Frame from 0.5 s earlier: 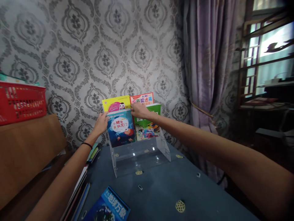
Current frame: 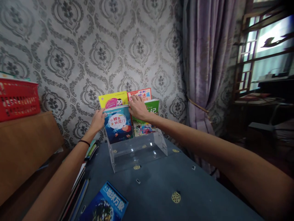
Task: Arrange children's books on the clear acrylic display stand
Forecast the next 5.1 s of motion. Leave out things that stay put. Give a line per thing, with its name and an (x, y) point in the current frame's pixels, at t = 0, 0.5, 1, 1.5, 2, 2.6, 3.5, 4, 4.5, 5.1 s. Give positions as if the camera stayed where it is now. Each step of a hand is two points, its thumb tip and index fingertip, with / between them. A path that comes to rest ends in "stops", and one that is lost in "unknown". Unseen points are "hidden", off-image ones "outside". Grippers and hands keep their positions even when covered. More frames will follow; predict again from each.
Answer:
left hand: (104, 113)/(105, 109) (104, 113)/(106, 109) (106, 112)/(107, 109) (129, 108)/(130, 106) (128, 107)/(130, 108) (118, 113)/(118, 104) (111, 141)/(108, 132) (110, 132)/(106, 125) (109, 130)/(105, 122) (87, 163)/(86, 156)
right hand: (129, 108)/(128, 105) (123, 121)/(127, 112) (123, 122)/(129, 113) (125, 126)/(128, 116) (124, 127)/(127, 116) (130, 151)/(128, 140) (128, 147)/(131, 139) (129, 148)/(134, 142) (138, 156)/(141, 150) (140, 168)/(141, 163)

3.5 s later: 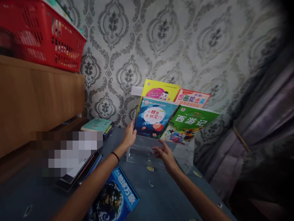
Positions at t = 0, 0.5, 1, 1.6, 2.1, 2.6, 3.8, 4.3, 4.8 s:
pale teal Journey to the West book: (96, 125) (96, 125) (96, 125) (96, 125) (91, 125) (96, 123) (87, 145) (87, 167) (120, 167)
left hand: (135, 130)/(134, 120) (141, 122)/(137, 112) (141, 120)/(139, 109) (106, 140)/(106, 133) (104, 135)/(103, 131) (103, 130)/(100, 131) (89, 168)/(86, 166) unknown
right hand: (155, 147)/(157, 138) (158, 149)/(160, 143) (164, 161)/(164, 155) (161, 174)/(159, 167) (163, 180)/(157, 173) (163, 179)/(157, 174) (144, 185)/(138, 175) (134, 187)/(134, 166) (173, 183)/(163, 179)

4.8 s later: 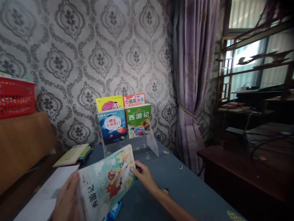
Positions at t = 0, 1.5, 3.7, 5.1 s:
pale teal Journey to the West book: (107, 183) (121, 170) (146, 171) (137, 180)
left hand: (82, 173)/(84, 170) (100, 159)/(107, 157) (126, 180)/(134, 183) (120, 175)/(125, 174)
right hand: (130, 169)/(128, 170) (136, 174)/(138, 172) unknown

